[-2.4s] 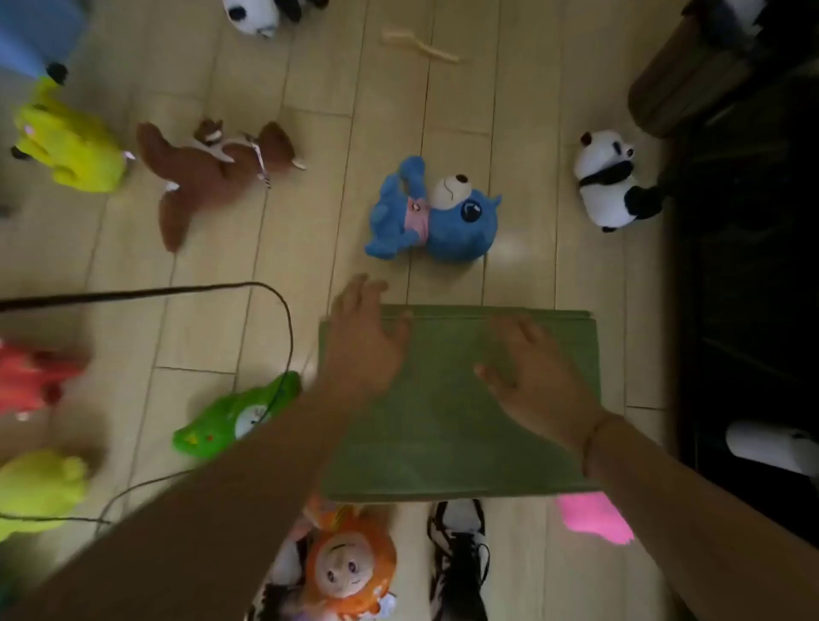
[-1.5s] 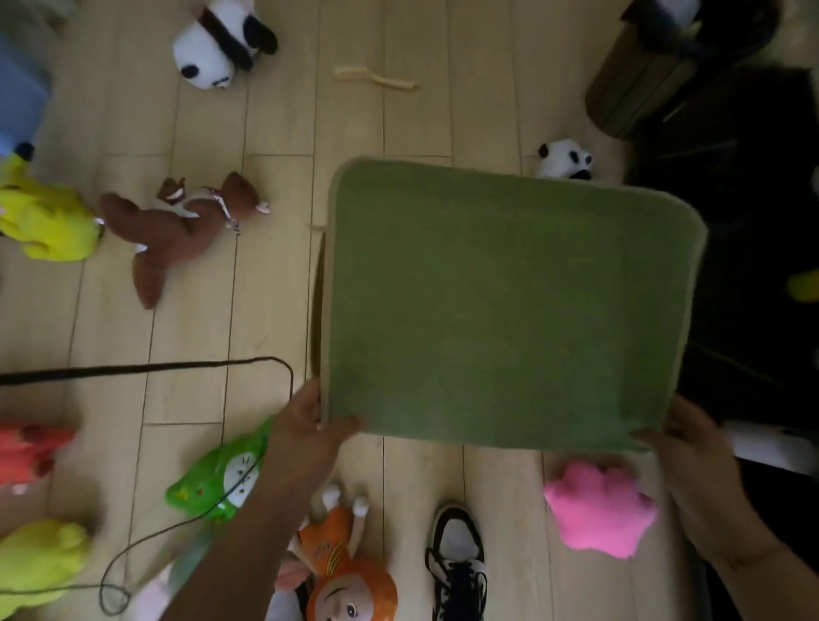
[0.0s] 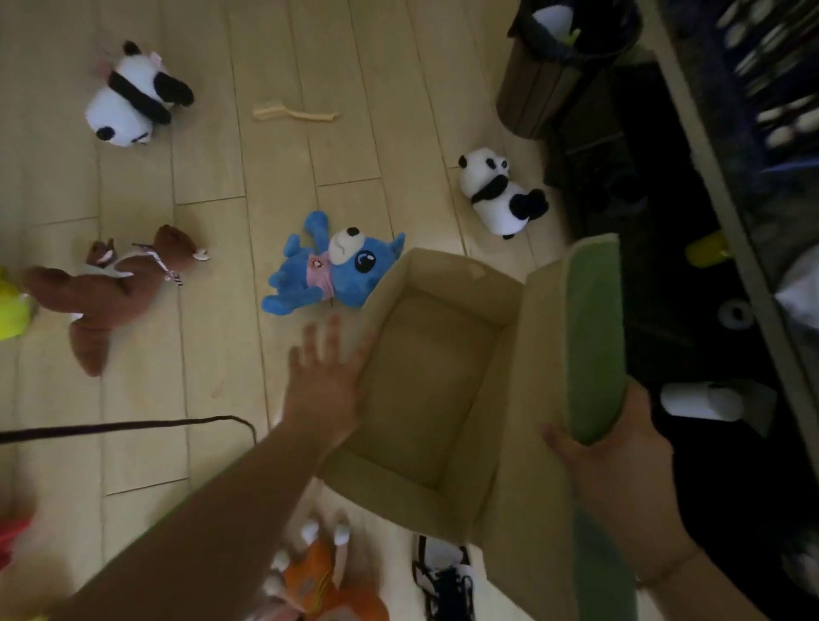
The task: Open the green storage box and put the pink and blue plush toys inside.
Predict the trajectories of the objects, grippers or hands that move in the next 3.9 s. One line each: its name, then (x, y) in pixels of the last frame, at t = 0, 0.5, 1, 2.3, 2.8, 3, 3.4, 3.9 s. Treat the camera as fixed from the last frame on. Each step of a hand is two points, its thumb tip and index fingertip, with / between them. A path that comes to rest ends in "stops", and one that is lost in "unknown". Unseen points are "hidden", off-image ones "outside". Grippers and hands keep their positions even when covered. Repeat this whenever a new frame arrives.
green fabric storage box with hinged lid: (454, 403) (435, 390) (416, 423) (483, 385) stops
pink paw-shaped plush: (575, 494) (575, 494) (575, 494) (579, 490) (614, 548) (668, 595) (505, 443) (451, 380)
right hand: (540, 421)/(599, 373) (502, 365)/(504, 310) (462, 263)/(438, 209) (571, 495)/(586, 460) (602, 560)/(635, 523) unknown

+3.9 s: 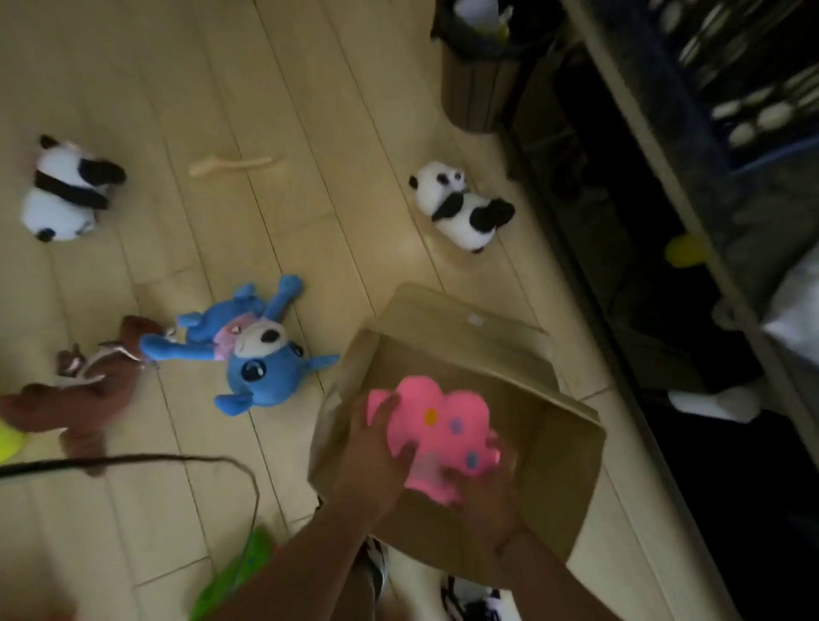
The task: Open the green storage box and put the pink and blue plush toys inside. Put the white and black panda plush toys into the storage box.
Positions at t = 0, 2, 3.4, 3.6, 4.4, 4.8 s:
pink paw-shaped plush: (435, 435) hidden (417, 381) (415, 384) (385, 401) (385, 401)
blue dog plush: (246, 346) (312, 444) (486, 434) (487, 433) hidden hidden
left hand: (418, 441)/(401, 389) (253, 454)/(242, 455) (440, 435)/(444, 393) (422, 442)/(430, 402) unknown
right hand: (437, 492)/(459, 443) (224, 501)/(239, 296) (455, 442)/(471, 403) (455, 436)/(463, 401) unknown

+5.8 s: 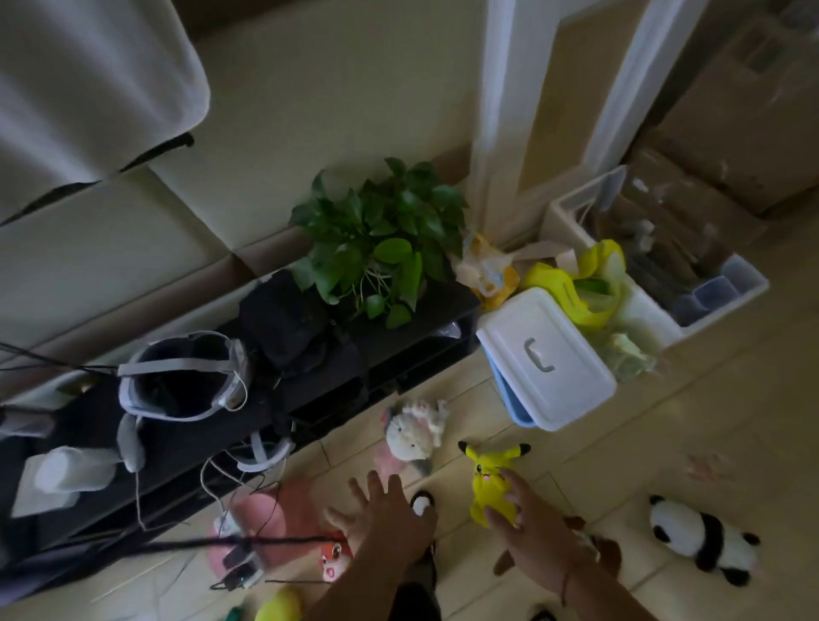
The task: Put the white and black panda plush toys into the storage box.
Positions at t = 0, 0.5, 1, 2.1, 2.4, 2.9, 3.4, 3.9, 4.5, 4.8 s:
white fluffy plush with pink bow: (412, 435) (412, 435) (433, 438) outside outside outside outside outside outside outside
left hand: (430, 498)/(393, 469) (403, 438)/(377, 429) (420, 441)/(406, 449) outside unknown
right hand: (483, 507)/(499, 465) (431, 432)/(441, 413) (448, 447)/(450, 446) outside unknown

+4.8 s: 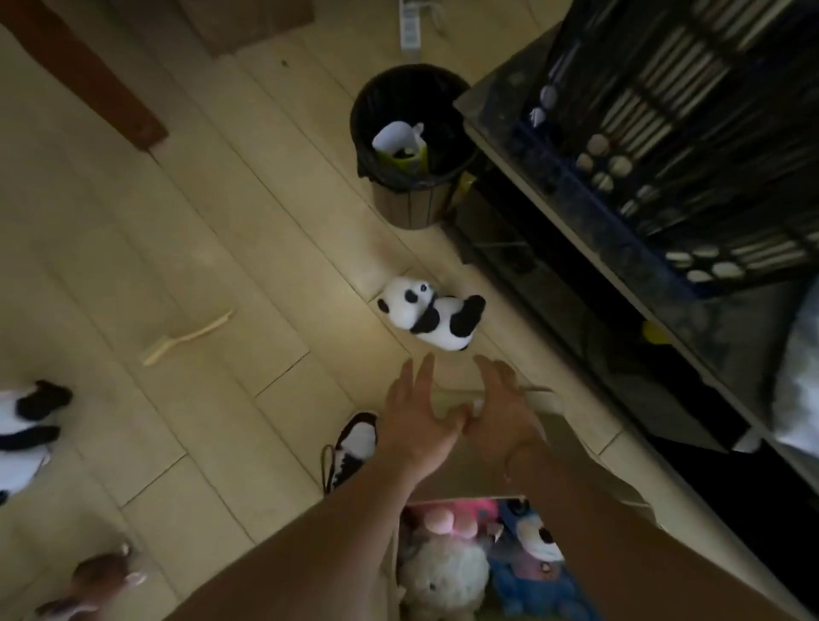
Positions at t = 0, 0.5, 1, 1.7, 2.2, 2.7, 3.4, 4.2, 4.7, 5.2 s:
white fluffy plush with pink bow: (444, 572) (444, 572) (444, 572) (444, 572) (444, 572) (447, 562) (430, 557) (440, 558) stops
small panda plush with green collar: (431, 314) (430, 313) (415, 335) (535, 617) (505, 562) (509, 559) (491, 544) (503, 541) stops
left hand: (468, 400)/(430, 353) (393, 324)/(384, 333) (408, 309)/(410, 321) outside/(516, 559) (490, 581)/(471, 517) (469, 580)/(464, 543) (460, 582)/(459, 529) outside unknown
right hand: (459, 406)/(474, 352) (444, 350)/(460, 316) (398, 392)/(408, 391) outside/(591, 586) (488, 596)/(529, 534) (499, 590)/(520, 531) (485, 563)/(490, 513) outside unknown

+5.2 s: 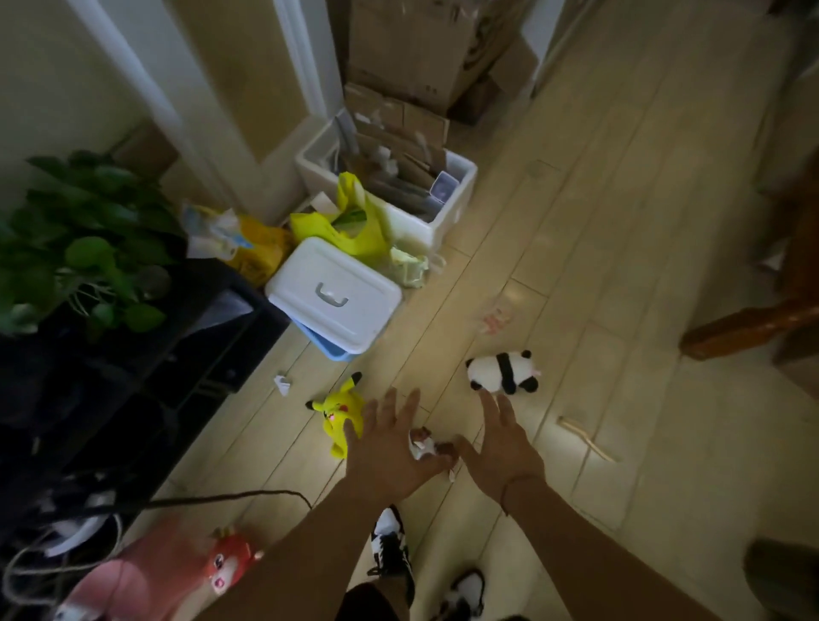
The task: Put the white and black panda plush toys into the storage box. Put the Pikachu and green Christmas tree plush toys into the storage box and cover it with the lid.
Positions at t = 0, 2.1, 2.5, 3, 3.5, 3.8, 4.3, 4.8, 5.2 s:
larger black and white panda plush: (503, 373) (555, 398) (603, 601) outside outside outside outside outside outside
left hand: (453, 452)/(413, 384) (562, 367)/(551, 374) (630, 587)/(634, 581) outside outside outside outside outside outside
right hand: (454, 434)/(482, 387) (596, 387)/(605, 380) (635, 606)/outside outside outside outside outside outside outside

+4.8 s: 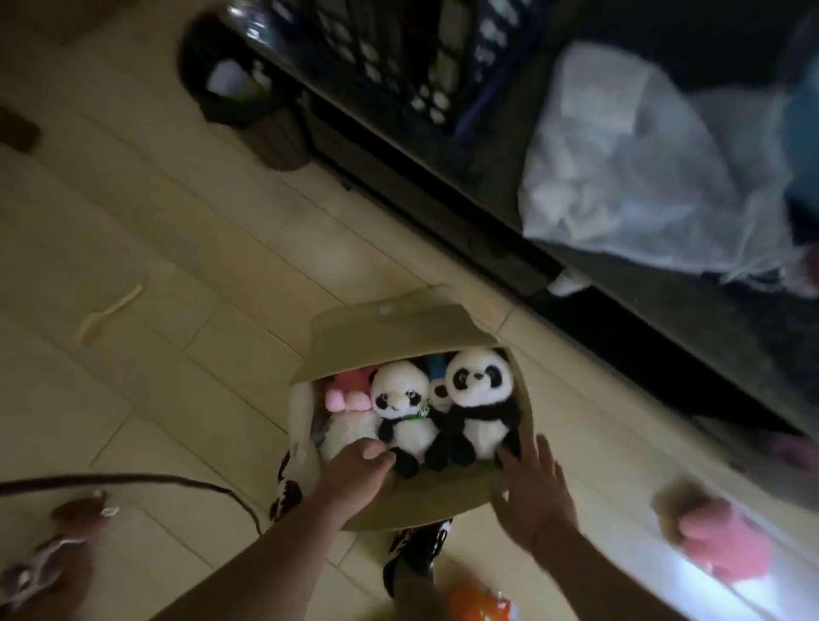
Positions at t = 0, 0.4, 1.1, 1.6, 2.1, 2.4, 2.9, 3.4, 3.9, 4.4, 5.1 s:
yellow Pikachu plush: outside outside outside outside outside outside outside outside outside (292, 563) (350, 411)
left hand: (388, 456)/(385, 450) (30, 551)/outside outside outside outside outside outside outside outside (226, 603)/(242, 579) (304, 429)/(301, 418)
right hand: (491, 493)/(494, 445) (48, 577)/(4, 455) outside outside outside outside outside outside outside (256, 615)/(272, 584) (341, 451)/(362, 429)

